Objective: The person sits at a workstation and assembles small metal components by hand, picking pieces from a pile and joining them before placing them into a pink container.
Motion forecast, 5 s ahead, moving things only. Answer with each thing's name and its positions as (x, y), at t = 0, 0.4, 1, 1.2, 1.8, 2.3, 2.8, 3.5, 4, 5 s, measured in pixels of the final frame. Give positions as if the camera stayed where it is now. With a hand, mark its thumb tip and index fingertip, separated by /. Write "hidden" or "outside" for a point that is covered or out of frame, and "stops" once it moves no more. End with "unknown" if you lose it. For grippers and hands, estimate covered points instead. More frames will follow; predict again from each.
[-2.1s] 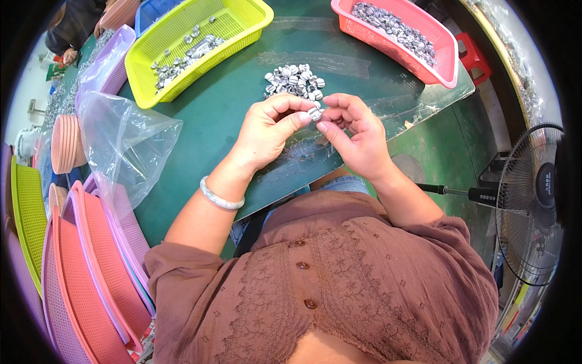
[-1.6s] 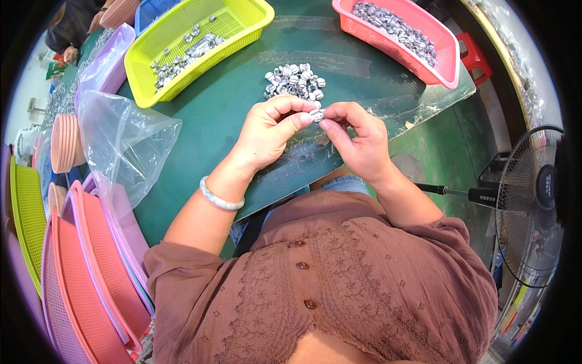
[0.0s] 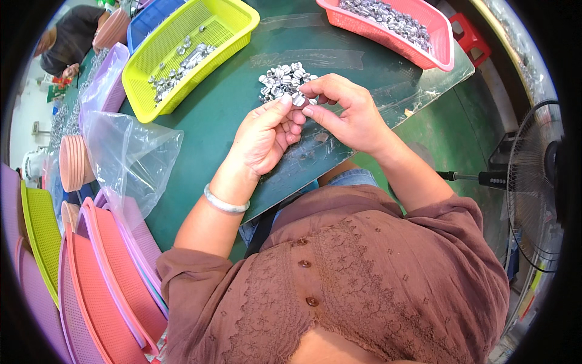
small ribbed silver metal component: (299, 100) (301, 110) (306, 104) (306, 104) (301, 102) hidden hidden (290, 129) stops
small ribbed silver metal component: hidden hidden hidden hidden (317, 113) (310, 114) (344, 87) (309, 100) (305, 101) (301, 106)
left hand: (285, 96)/(299, 103) (288, 98)/(300, 115) (292, 103)/(305, 103) (295, 104)/(305, 102) (294, 103)/(297, 97) (305, 110)/(311, 117) (296, 105)/(306, 108) (296, 104)/(308, 113) (295, 102)/(304, 113) (293, 104)/(309, 117)
right hand: (313, 109)/(306, 89) (311, 116)/(302, 102) (312, 112)/(316, 102) (319, 108)/(321, 96) (325, 118)/(325, 105) (321, 119)/(322, 108) (343, 88)/(336, 77) (316, 101)/(305, 102) (313, 102)/(303, 98) (328, 82)/(322, 71)

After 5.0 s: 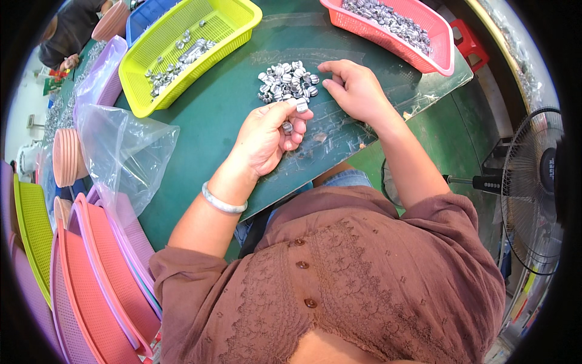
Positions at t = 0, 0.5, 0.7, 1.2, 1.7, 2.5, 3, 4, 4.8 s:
small ribbed silver metal component: (315, 79) (316, 81) (317, 82) (320, 80) (310, 86) (299, 94) (301, 96) (301, 103) (317, 97)
left hand: (293, 102)/(308, 117) (288, 99)/(305, 115) (285, 99)/(302, 116) (285, 100)/(302, 114) (293, 103)/(294, 88) (295, 100)/(299, 88) (298, 102)/(301, 91) (298, 106)/(303, 93) (290, 103)/(291, 95)
right hand: (328, 82)/(322, 71) (323, 83)/(320, 74) (325, 85)/(322, 76) (323, 85)/(321, 77) (323, 87)/(313, 87) (309, 94)/(307, 101) (313, 93)/(315, 107) (310, 105)/(306, 105) (309, 74)/(313, 69)

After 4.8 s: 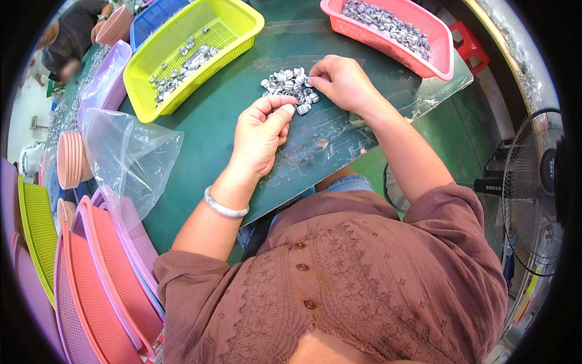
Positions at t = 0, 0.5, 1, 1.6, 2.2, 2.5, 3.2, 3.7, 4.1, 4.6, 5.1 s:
small ribbed silver metal component: (318, 103) (328, 100) (334, 104) (334, 107) (334, 109) (334, 112) (333, 113) hidden hidden hidden hidden
small ribbed silver metal component: (308, 83) (295, 99) (298, 104) (300, 106) (302, 106) (302, 107) (304, 109) hidden hidden hidden hidden
left hand: (292, 109)/(293, 102) (295, 107)/(296, 94) (293, 105)/(302, 94) (297, 108)/(304, 97) (297, 108)/(303, 99) (297, 107)/(302, 100) (297, 109)/(302, 105) (274, 95)/(288, 99) (268, 94)/(277, 95) (273, 96)/(280, 96) (284, 101)/(294, 110)
right hand: (311, 81)/(314, 75) (303, 107)/(301, 99) (306, 108)/(302, 99) (307, 113)/(307, 103) (308, 115)/(306, 106) (306, 117)/(309, 106) (307, 121)/(304, 103) (395, 24)/(396, 17) (339, 60)/(336, 51) (297, 95)/(293, 87) (301, 98)/(289, 86)

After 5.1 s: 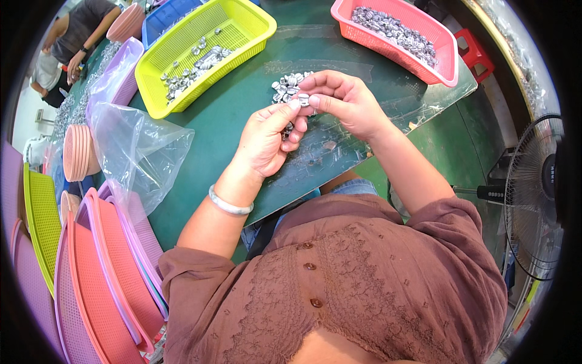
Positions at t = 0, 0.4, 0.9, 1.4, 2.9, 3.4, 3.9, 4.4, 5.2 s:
small ribbed silver metal component: hidden hidden hidden hidden (295, 104) (303, 106) (302, 94) (302, 101) (309, 92)
left hand: (295, 102)/(304, 112) (292, 100)/(303, 114) (291, 102)/(304, 115) (289, 97)/(308, 112) (289, 108)/(288, 103) (308, 119)/(299, 114) (293, 104)/(293, 88) (294, 103)/(301, 93) (289, 100)/(296, 94)
right hand: (311, 100)/(300, 88) (307, 109)/(297, 99) (310, 110)/(305, 82) (311, 113)/(309, 75) (302, 104)/(301, 97) (310, 110)/(306, 99) (314, 89)/(304, 85) (314, 91)/(305, 95) (326, 83)/(319, 82)

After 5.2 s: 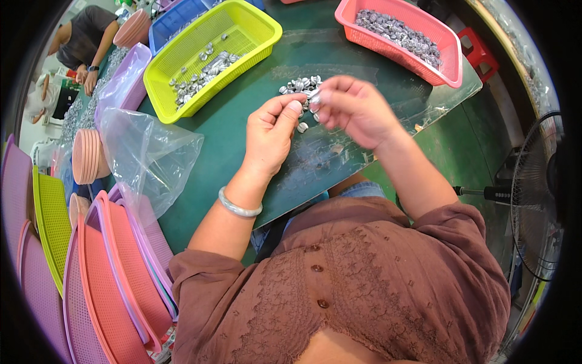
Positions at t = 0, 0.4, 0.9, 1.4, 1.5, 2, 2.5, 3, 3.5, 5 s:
small ribbed silver metal component: (302, 127) (302, 127) (300, 126) (304, 111) (305, 109) (301, 111) (301, 112) (292, 107) hidden hidden
small ribbed silver metal component: hidden hidden hidden hidden hidden hidden hidden (317, 117) (316, 116) (297, 113)
left hand: (295, 106)/(302, 99) (198, 58)/(204, 48) (239, 84)/(242, 73) (296, 115)/(296, 98) (293, 115)/(292, 104) (300, 117)/(301, 106) (299, 117)/(300, 108) (289, 112)/(292, 105) (288, 120)/(293, 111) (292, 115)/(304, 106)
right hand: (331, 88)/(324, 87) (397, 28)/(400, 19) (307, 128)/(298, 121) (314, 108)/(302, 106) (313, 110)/(303, 104) (308, 118)/(302, 104) (308, 122)/(304, 105) (319, 110)/(315, 98) (324, 116)/(321, 111) (306, 119)/(305, 104)

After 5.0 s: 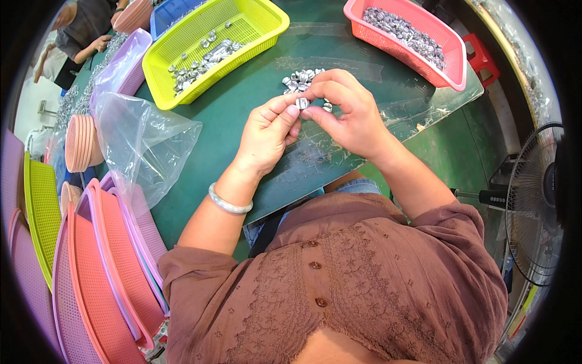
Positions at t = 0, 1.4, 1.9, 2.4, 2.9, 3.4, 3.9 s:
small ribbed silver metal component: (302, 104) (304, 114) (309, 117) (308, 109) stops
left hand: (296, 105)/(309, 98) (312, 122)/(296, 74) (310, 118)/(286, 71) (301, 111)/(311, 101) (299, 109)/(312, 104) stops
right hand: (311, 110)/(311, 95) (327, 111)/(321, 101) (320, 121)/(313, 106) (316, 116)/(319, 104) stops

